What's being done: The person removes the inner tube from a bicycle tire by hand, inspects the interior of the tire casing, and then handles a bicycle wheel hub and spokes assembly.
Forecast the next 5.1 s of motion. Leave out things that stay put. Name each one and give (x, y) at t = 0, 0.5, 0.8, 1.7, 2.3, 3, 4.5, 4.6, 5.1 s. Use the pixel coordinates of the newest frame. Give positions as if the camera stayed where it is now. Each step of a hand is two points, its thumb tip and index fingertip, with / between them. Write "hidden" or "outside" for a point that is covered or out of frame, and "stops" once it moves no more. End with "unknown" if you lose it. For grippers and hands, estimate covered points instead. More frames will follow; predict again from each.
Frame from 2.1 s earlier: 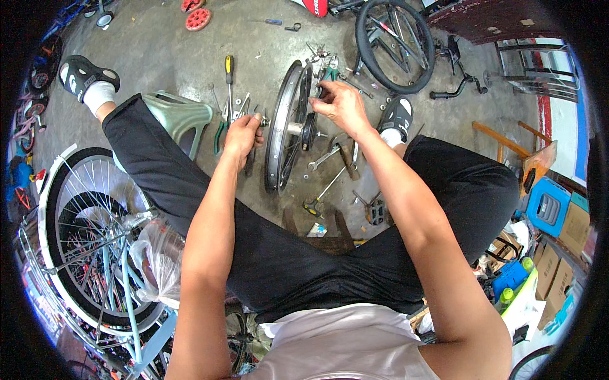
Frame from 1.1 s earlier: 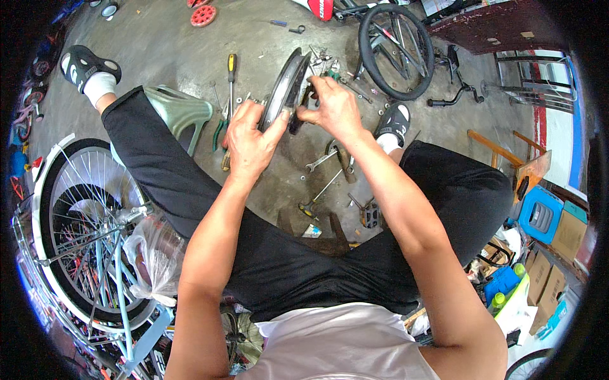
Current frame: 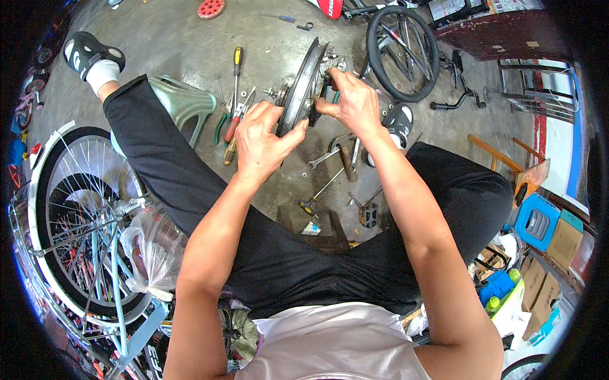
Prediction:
small spoked bicycle wheel rim with hub and axle: (302, 97) (307, 88) (304, 93) (308, 94) (309, 94) (304, 97) (302, 109) (298, 109) (305, 112)
left hand: (301, 124)/(282, 119) (301, 131)/(281, 122) (300, 128)/(281, 122) (297, 132)/(282, 122) (294, 122)/(278, 105) (285, 120)/(267, 111) (295, 126)/(276, 120) (294, 128)/(274, 123) (307, 132)/(282, 129)
right hand: (320, 101)/(332, 73) (323, 102)/(336, 70) (319, 110)/(335, 77) (323, 96)/(344, 72) (332, 90)/(345, 77) (328, 90)/(342, 72) (316, 108)/(326, 87) (314, 112)/(322, 83) (335, 116)/(337, 114)

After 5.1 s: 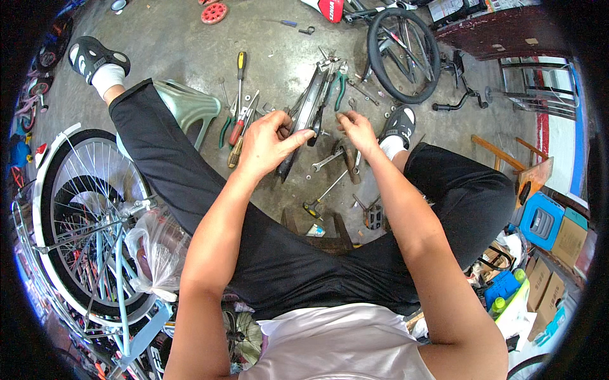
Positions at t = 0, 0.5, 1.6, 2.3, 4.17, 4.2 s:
left hand: (309, 134)/(284, 132) (295, 112)/(291, 122) (267, 112)/(261, 113) (269, 119)/(267, 120) (279, 125)/(279, 114) (279, 125)/(279, 114)
right hand: (337, 118)/(339, 116) (324, 139)/(326, 136) (329, 137)/(332, 130) (336, 134)/(335, 131) stops

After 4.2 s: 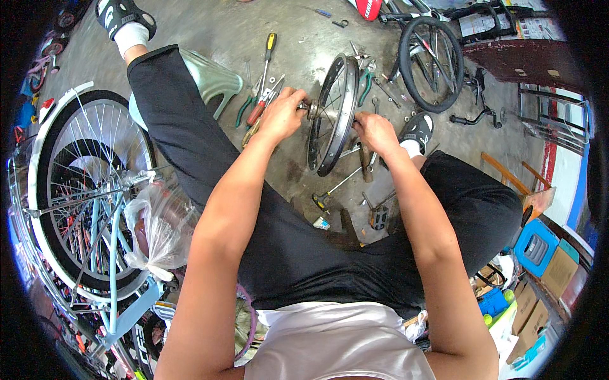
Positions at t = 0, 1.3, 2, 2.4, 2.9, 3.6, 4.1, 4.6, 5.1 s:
small spoked bicycle wheel rim with hub and axle: (332, 115) (331, 113) (337, 96) (338, 95) (339, 99) (339, 100) (337, 99) (334, 100) (335, 104)
left hand: (303, 112)/(304, 100) (290, 91)/(290, 81) (294, 94)/(292, 79) (300, 95)/(297, 79) (299, 93)/(295, 94) (302, 92)/(293, 96) (298, 94)/(292, 102) (300, 96)/(297, 99) (300, 94)/(297, 100)
right hand: (356, 125)/(358, 123) (355, 126)/(356, 121) (344, 85)/(370, 63) (334, 96)/(360, 70) (337, 113)/(360, 86) (334, 118)/(360, 89) (366, 110)/(367, 96) (361, 106)/(361, 102) (365, 106)/(363, 105)

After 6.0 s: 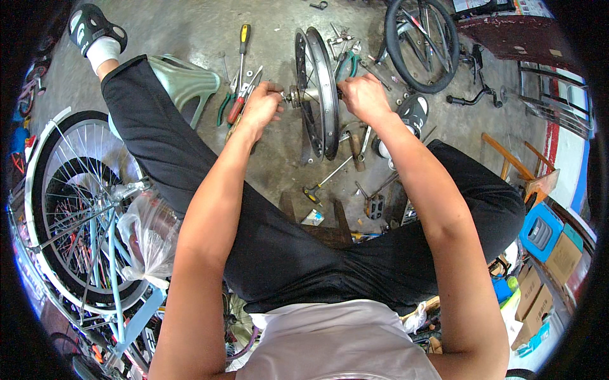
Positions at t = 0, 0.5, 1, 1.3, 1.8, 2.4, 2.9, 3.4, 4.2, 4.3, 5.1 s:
left hand: (277, 89)/(280, 89) (278, 93)/(281, 96) (277, 93)/(278, 97) (278, 95)/(280, 97) (277, 93)/(278, 99) (278, 91)/(279, 96) (275, 95)/(274, 99) (273, 92)/(276, 101) (273, 86)/(274, 105) (278, 94)/(276, 111) (274, 102)/(272, 109)

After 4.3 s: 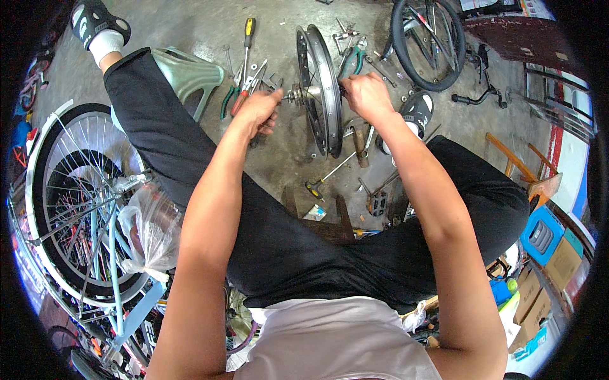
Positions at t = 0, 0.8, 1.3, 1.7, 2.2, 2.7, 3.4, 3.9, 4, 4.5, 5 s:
left hand: (282, 88)/(280, 105) (278, 95)/(276, 103) (275, 93)/(276, 99) (276, 90)/(278, 97) (269, 77)/(263, 81) (280, 65)/(267, 85) (274, 59)/(262, 75) (261, 47)/(265, 62) (270, 63)/(260, 86) (269, 62)/(259, 76) (265, 44)/(266, 61)

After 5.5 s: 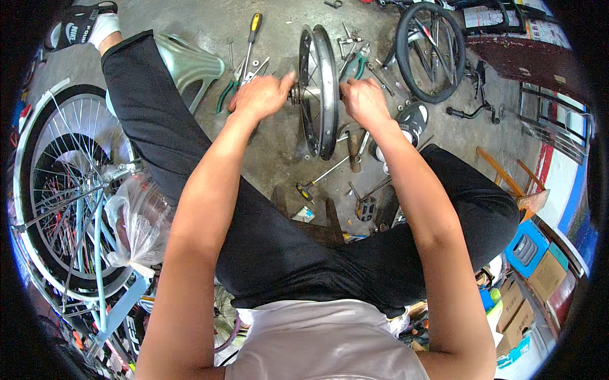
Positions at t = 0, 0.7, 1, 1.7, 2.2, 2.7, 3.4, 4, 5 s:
left hand: (290, 76)/(269, 91) (269, 40)/(263, 61) (266, 41)/(269, 62) (273, 73)/(272, 92) (282, 77)/(277, 86) (282, 76)/(281, 84) (281, 79)/(278, 89) (279, 79)/(278, 91) (275, 79)/(275, 93)
right hand: (346, 95)/(346, 93) (343, 95)/(344, 91) (344, 97)/(346, 95) (341, 96)/(340, 93) (339, 99)/(340, 95) (342, 97)/(343, 95) (342, 97)/(340, 94) (340, 98)/(336, 91) (335, 94)/(333, 87)

